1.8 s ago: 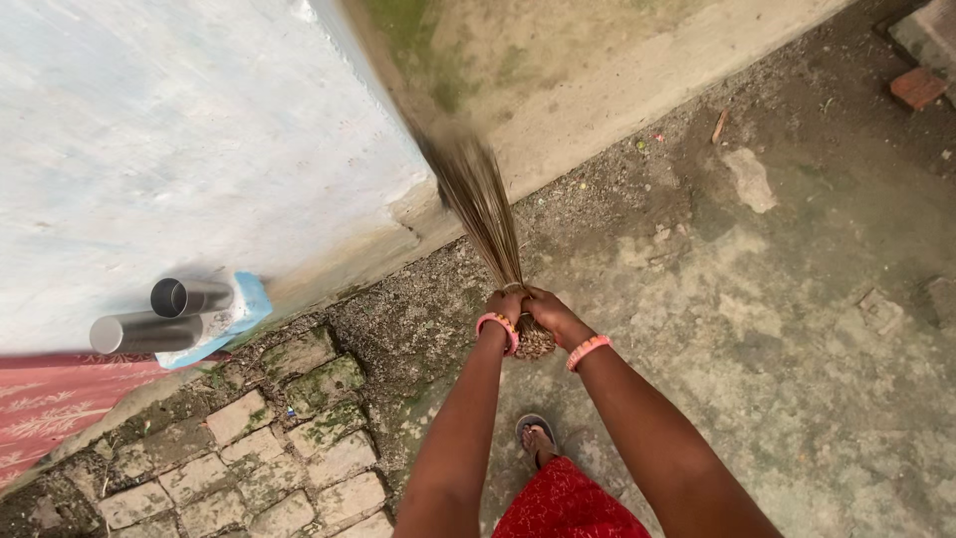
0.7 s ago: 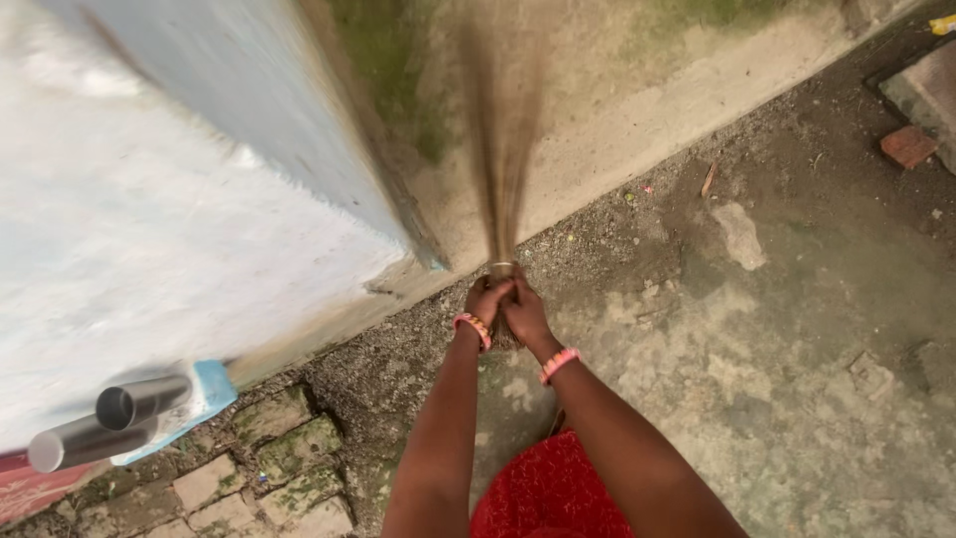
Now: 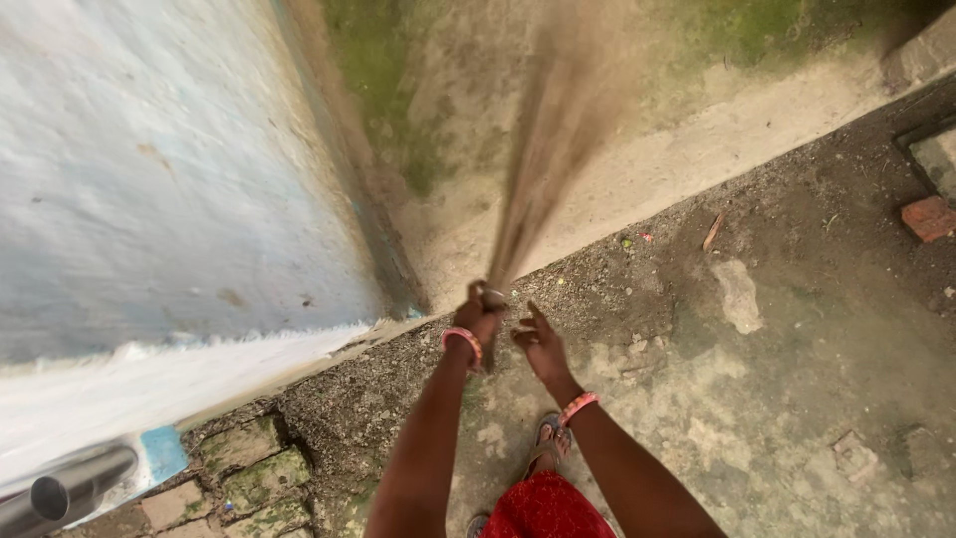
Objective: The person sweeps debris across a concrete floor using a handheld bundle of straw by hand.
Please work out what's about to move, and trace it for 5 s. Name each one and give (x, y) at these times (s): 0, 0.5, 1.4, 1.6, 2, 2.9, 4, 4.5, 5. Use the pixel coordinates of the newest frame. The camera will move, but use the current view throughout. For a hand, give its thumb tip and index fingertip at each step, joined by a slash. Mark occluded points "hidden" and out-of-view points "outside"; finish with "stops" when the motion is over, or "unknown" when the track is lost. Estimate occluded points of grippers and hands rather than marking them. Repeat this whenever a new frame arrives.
straw hand broom: (526, 194) (534, 212) (498, 167) (582, 157) (359, 61) outside outside outside outside
left hand: (503, 308)/(484, 282) (513, 306)/(505, 267) (481, 256)/(470, 258) (489, 254)/(506, 205) (401, 123)/(373, 100) (385, 34)/(363, 15) (373, 4)/outside outside outside
right hand: (515, 336)/(528, 305) (535, 259)/(527, 270) (526, 179)/(546, 171) (509, 150)/(528, 140) (510, 107)/(527, 102) outside outside outside outside

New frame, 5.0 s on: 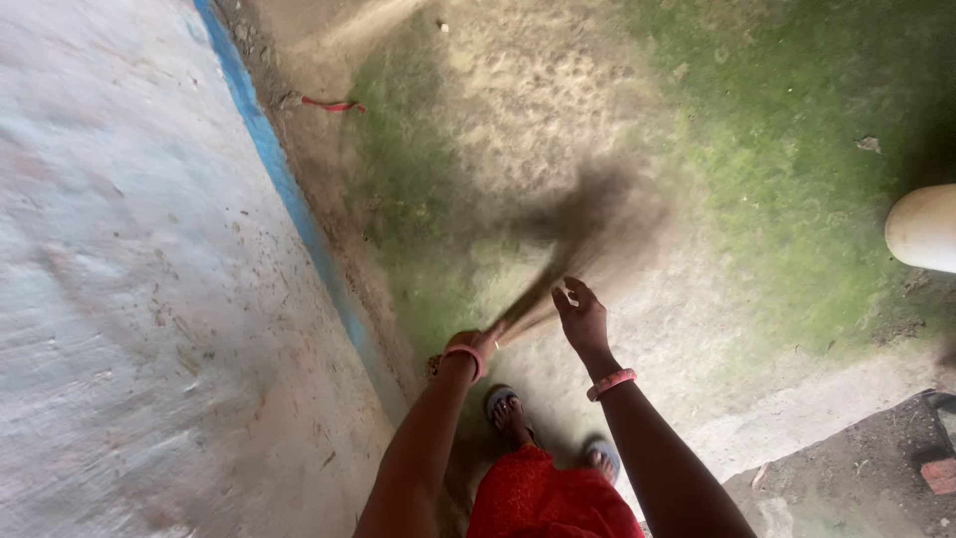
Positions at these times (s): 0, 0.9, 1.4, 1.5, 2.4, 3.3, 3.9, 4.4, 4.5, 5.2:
straw hand broom: (545, 284) (577, 179) (577, 51) (539, 49) (654, 4) outside outside outside outside outside
left hand: (489, 341)/(475, 324) (520, 258)/(531, 218) (552, 161)/(546, 105) (544, 144)/(518, 98) (616, 79)/(599, 72) (650, 25)/(628, 27) outside outside outside outside
right hand: (555, 290)/(566, 276) (605, 204)/(613, 204) (672, 182)/(674, 186) (685, 185)/(685, 190) (609, 86)/(611, 102) (647, 21)/(651, 31) outside outside/(764, 26) outside outside

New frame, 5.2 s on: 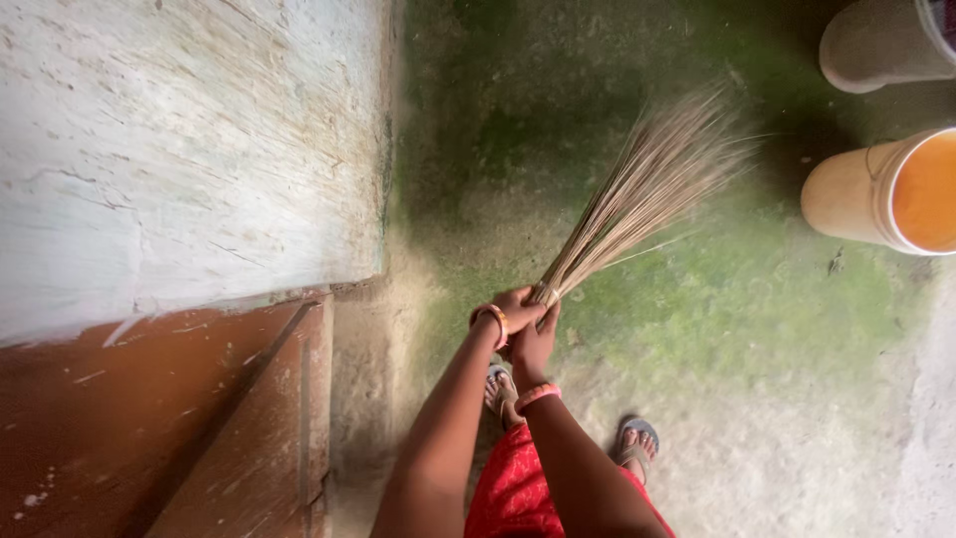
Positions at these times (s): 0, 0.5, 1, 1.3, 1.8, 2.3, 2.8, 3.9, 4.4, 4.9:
straw hand broom: (605, 232) (513, 179) (642, 207) (476, 171) (685, 128) (721, 262) (643, 281) (874, 430) (887, 447) outside
left hand: (544, 309)/(542, 293) (507, 242)/(493, 240) (562, 307)/(553, 280) (505, 239)/(500, 233) (661, 182)/(641, 171) (647, 316)/(636, 293) (621, 361)/(611, 345) (860, 499)/(830, 473) (870, 525)/(834, 492) (925, 499)/(895, 463)
right hand: (530, 307)/(554, 294) (499, 246)/(500, 237) (563, 308)/(595, 297) (520, 249)/(522, 227) (646, 191)/(644, 185) (635, 309)/(650, 306) (604, 365)/(615, 351) (864, 511)/(854, 494) outside/(881, 526) outside

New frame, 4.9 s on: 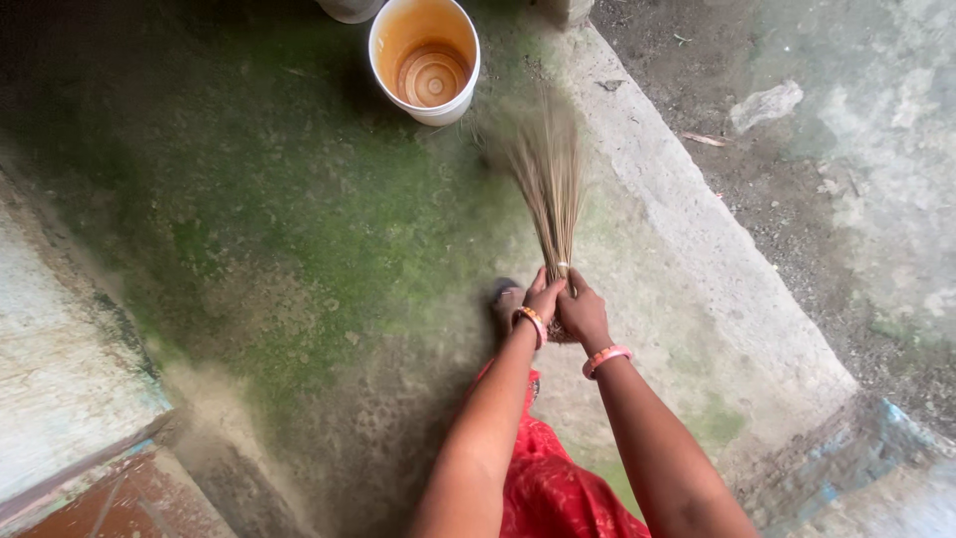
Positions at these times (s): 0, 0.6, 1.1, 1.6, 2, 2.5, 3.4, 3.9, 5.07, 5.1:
straw hand broom: (554, 217) (598, 144) (627, 136) (638, 138) (638, 163) (701, 194) (811, 76) outside outside outside
left hand: (563, 279)/(552, 263) (608, 209)/(615, 210) (638, 217)/(637, 216) (695, 180)/(683, 186) (695, 254)/(685, 246) (727, 256)/(726, 260) (854, 159)/(832, 158) (928, 30)/(889, 18) outside outside
right hand: (558, 287)/(569, 270) (618, 203)/(627, 190) (642, 219)/(648, 206) (697, 189)/(700, 175) (717, 264)/(712, 225) (749, 264)/(746, 249) (885, 191)/(874, 139) (953, 48)/outside outside outside

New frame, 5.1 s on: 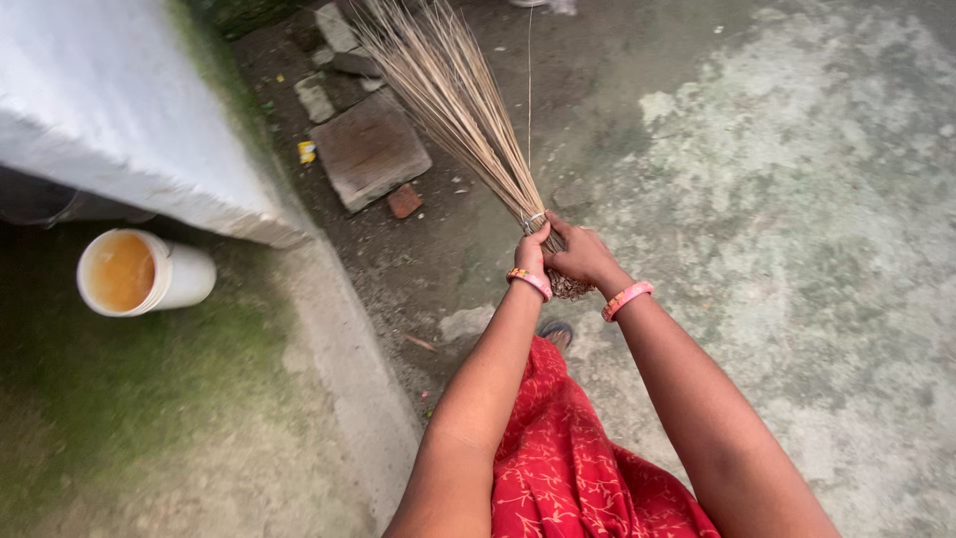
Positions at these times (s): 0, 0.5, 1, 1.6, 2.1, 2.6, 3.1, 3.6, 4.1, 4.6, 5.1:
straw hand broom: (481, 142) (632, 124) outside outside outside outside outside outside (778, 3) outside (696, 20)
left hand: (544, 222)/(551, 223) (662, 172)/(666, 176) (792, 74)/(785, 76) outside outside outside outside outside (805, 45)/(794, 51) (784, 26)/(772, 23) (719, 47)/(716, 52)
right hand: (545, 257)/(550, 207) (663, 188)/(665, 169) (820, 67)/(839, 29) outside outside outside outside outside (825, 20)/(819, 6) (799, 22)/outside (745, 52)/(733, 47)

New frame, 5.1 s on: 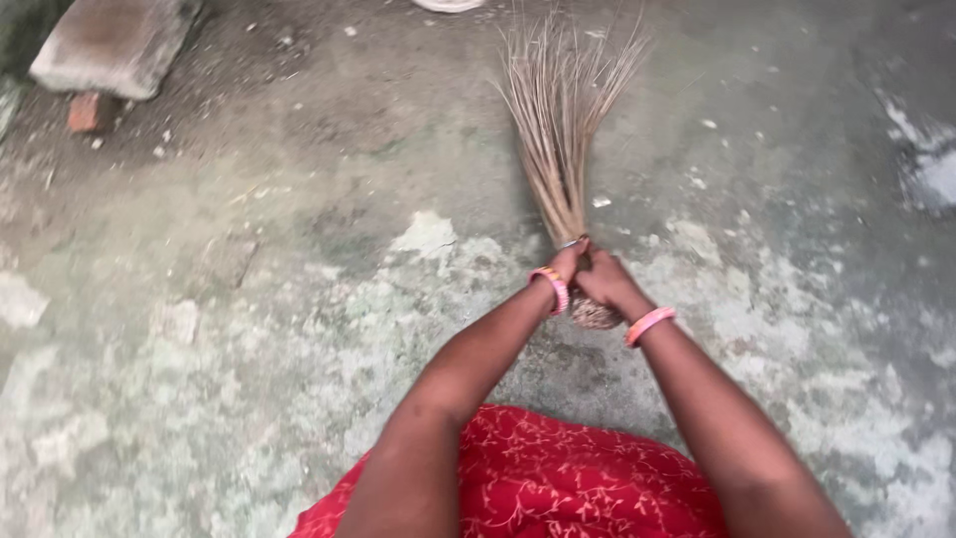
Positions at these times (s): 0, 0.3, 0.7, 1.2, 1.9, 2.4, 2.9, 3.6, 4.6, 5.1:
straw hand broom: (562, 172) (474, 175) (544, 222) (460, 208) (422, 209) (440, 233) (393, 203) (385, 186) (340, 288) (336, 241)
left hand: (587, 240)/(592, 246) (542, 234)/(543, 236) (543, 289)/(544, 298) (516, 277)/(516, 275) (471, 262)/(472, 253) (467, 297)/(472, 299) (423, 271)/(424, 269) (423, 234)/(431, 241) (336, 373)/(309, 354) (323, 346)/(290, 306)
right hand: (576, 274)/(582, 252) (533, 283)/(539, 236) (512, 321)/(546, 284) (494, 324)/(502, 271) (450, 300)/(461, 245) (445, 324)/(460, 297) (380, 285)/(403, 245) (389, 260)/(417, 235) (316, 357)/(323, 373) (307, 309)/(310, 316)

